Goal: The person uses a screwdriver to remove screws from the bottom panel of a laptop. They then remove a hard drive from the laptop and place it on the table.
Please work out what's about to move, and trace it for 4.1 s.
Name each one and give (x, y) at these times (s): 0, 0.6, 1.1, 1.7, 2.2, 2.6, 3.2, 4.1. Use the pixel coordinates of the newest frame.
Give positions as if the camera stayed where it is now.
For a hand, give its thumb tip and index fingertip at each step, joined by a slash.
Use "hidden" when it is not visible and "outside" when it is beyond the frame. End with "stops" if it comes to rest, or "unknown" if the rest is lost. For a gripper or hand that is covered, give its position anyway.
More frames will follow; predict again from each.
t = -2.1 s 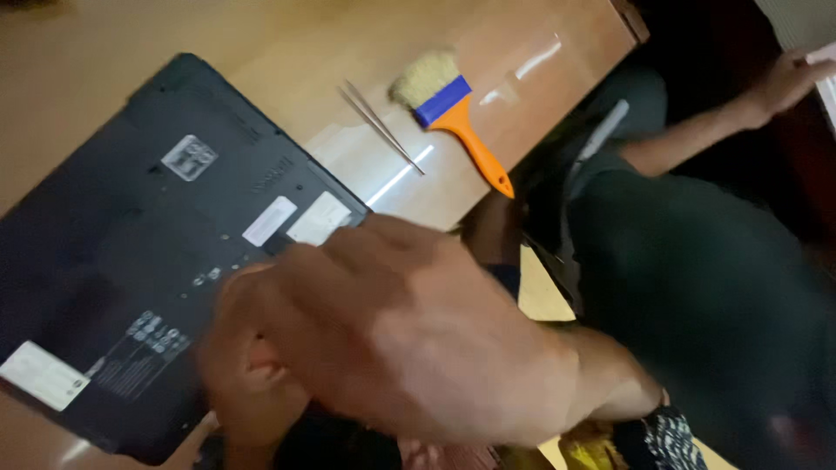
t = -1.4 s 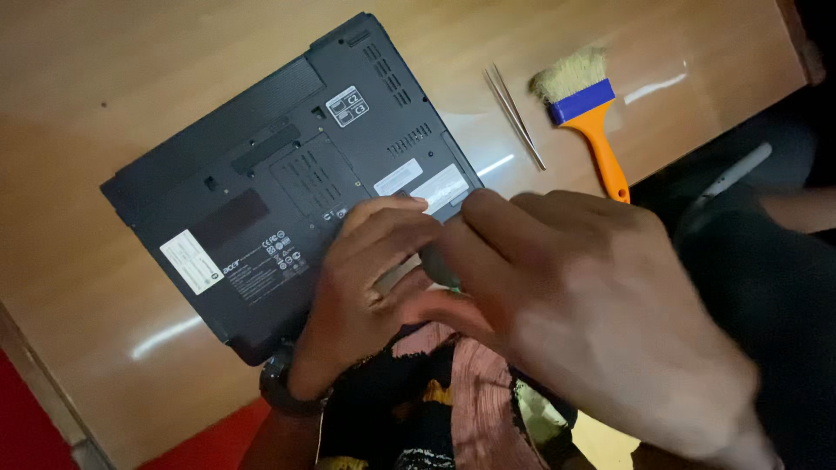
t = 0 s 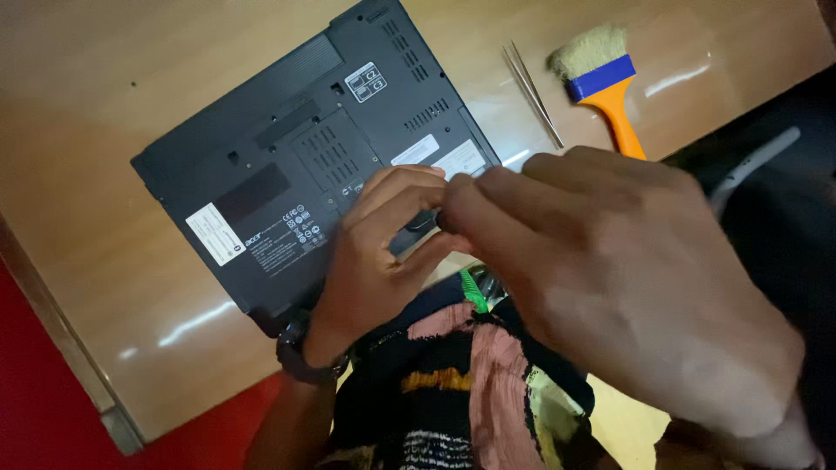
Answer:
black Acer laptop: (317, 163) (317, 163) (317, 163) (317, 163) (317, 163) (317, 163) (327, 170) (314, 187)
dark green-handled screwdriver: (447, 219) (446, 227) (446, 231) (445, 234) (454, 236) (460, 230) (583, 214) (391, 311)
left hand: (466, 237)/(460, 210) (459, 249)/(460, 201) (470, 257)/(461, 208) (464, 262)/(456, 219) (467, 265)/(465, 214) (449, 268)/(470, 218) (252, 235)/(192, 177) (230, 253)/(201, 202)
right hand: (472, 249)/(448, 221) (452, 246)/(478, 233) (497, 249)/(445, 218) (455, 273)/(435, 206) (508, 205)/(500, 250) (427, 251)/(495, 225) (632, 280)/(560, 255) (395, 335)/(405, 291)

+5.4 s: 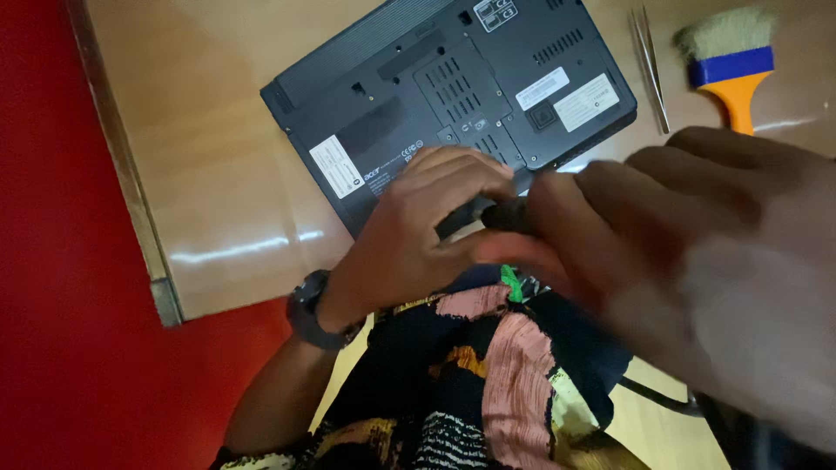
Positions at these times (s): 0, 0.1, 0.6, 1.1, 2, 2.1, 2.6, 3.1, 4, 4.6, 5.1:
dark green-handled screwdriver: (509, 215) (510, 218) (509, 222) (515, 234) (493, 216) (486, 214) (477, 221) (483, 232) (482, 228) (481, 231) (510, 229)
left hand: (511, 253)/(515, 192) (508, 247)/(513, 196) (494, 251)/(510, 195) (501, 258)/(511, 219) (495, 249)/(508, 202) (495, 250)/(510, 200) (498, 251)/(508, 207) (496, 247)/(501, 213) (495, 253)/(511, 211) (498, 248)/(516, 218) (489, 236)/(492, 181)
right hand: (545, 264)/(525, 202) (557, 264)/(520, 206) (501, 280)/(558, 221) (510, 295)/(582, 251) (543, 275)/(494, 215) (514, 260)/(515, 208) (550, 274)/(493, 235) (493, 275)/(522, 233) (538, 269)/(509, 239) (518, 282)/(499, 239) (530, 291)/(482, 241)

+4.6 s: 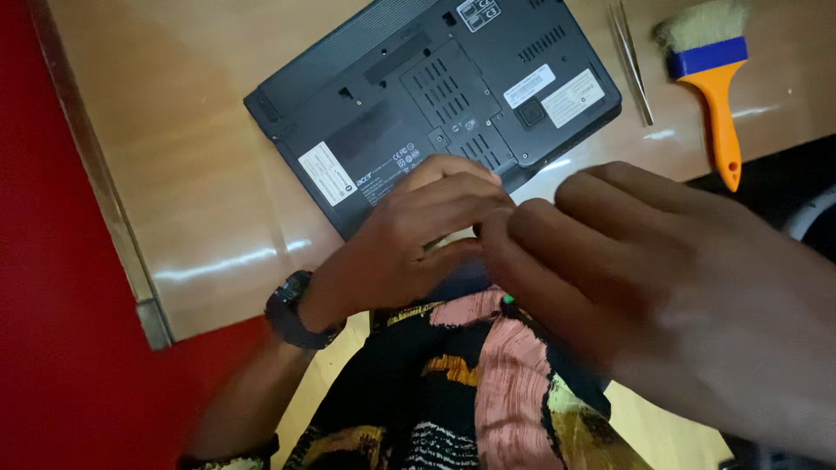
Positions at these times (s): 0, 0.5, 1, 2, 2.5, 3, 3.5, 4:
dark green-handled screwdriver: (481, 230) (509, 226) (481, 224) (484, 224) (482, 226) (477, 224) (508, 230) (496, 236)
left hand: (497, 246)/(512, 215) (487, 234)/(487, 179) (494, 239)/(497, 207) (492, 257)/(494, 197) (479, 245)/(499, 206) (482, 244)/(481, 194) (439, 246)/(445, 191) (387, 289)/(350, 227)
right hand: (521, 278)/(500, 236) (533, 286)/(483, 239) (507, 264)/(523, 241) (507, 238)/(531, 235) (529, 243)/(532, 239) (533, 282)/(494, 230) (534, 324)/(493, 241) (519, 287)/(494, 207)

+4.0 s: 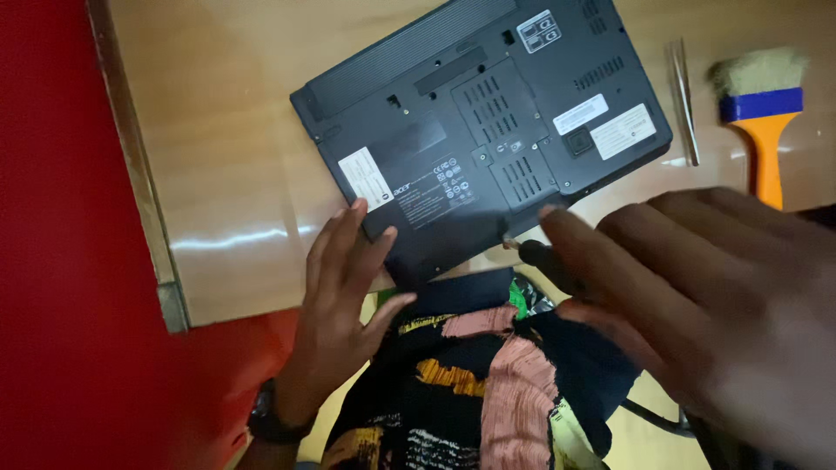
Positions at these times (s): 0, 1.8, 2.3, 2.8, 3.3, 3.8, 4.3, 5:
dark green-handled screwdriver: (551, 264) (686, 272) (571, 256) (683, 326) (562, 329) (801, 244) (723, 273) (705, 278)
tiny dark screw: hidden hidden hidden (542, 250) (458, 274) (559, 226) (648, 183) (625, 200)
left hand: (414, 296)/(391, 232) (423, 292)/(368, 233) (431, 295)/(377, 234) (421, 292)/(373, 236) (421, 292)/(375, 241) (420, 296)/(370, 224) (421, 275)/(371, 198) (426, 277)/(374, 199)
right hand: (568, 319)/(554, 235) (710, 305)/(712, 275) (562, 300)/(611, 253) (664, 352)/(774, 285) (559, 369)/(576, 313) (800, 300)/outside (733, 315)/(795, 313) (726, 323)/(777, 313)

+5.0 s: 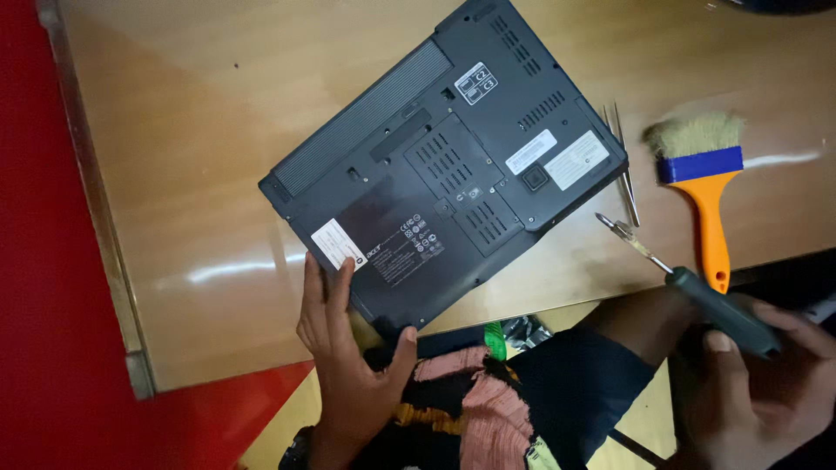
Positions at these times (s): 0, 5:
black Acer laptop: (445, 172) (420, 176)
dark green-handled screwdriver: (690, 287) (780, 156)
left hand: (409, 327)/(346, 260) (323, 287)/(294, 248)
right hand: (717, 333)/(767, 317) (786, 194)/(808, 174)

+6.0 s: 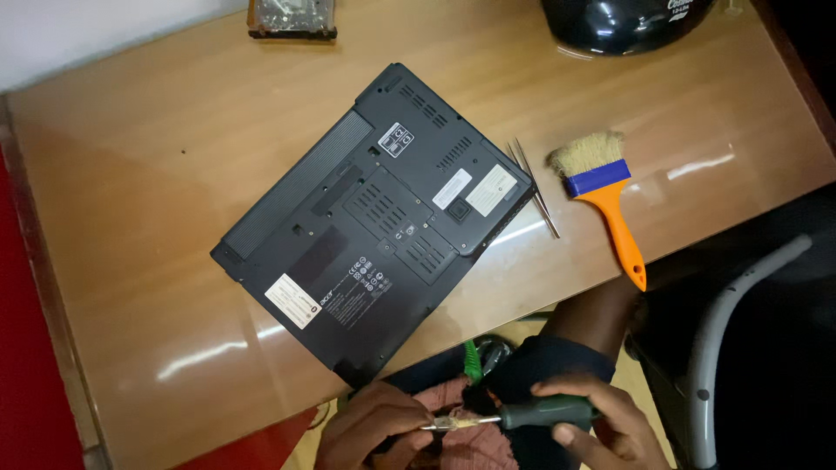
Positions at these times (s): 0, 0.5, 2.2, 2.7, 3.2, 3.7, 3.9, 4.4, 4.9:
dark green-handled screwdriver: (516, 416) (627, 283) (625, 151) (630, 154) (628, 151) (604, 141) stops
left hand: (429, 423)/(431, 422) (320, 365)/(344, 360) (156, 146)/(172, 156) (165, 153)/(165, 154) (222, 91)/(217, 85) (217, 4)/(225, 6) (227, 7)/(233, 11) (234, 11)/(240, 13) (249, 16)/(247, 12)
right hand: (553, 425)/(538, 391) (634, 301)/(633, 278) (642, 176)/(631, 176) (651, 180)/(654, 167) (657, 158)/(665, 141) (341, 15)/outside (334, 31)/(334, 2) (339, 41)/outside outside

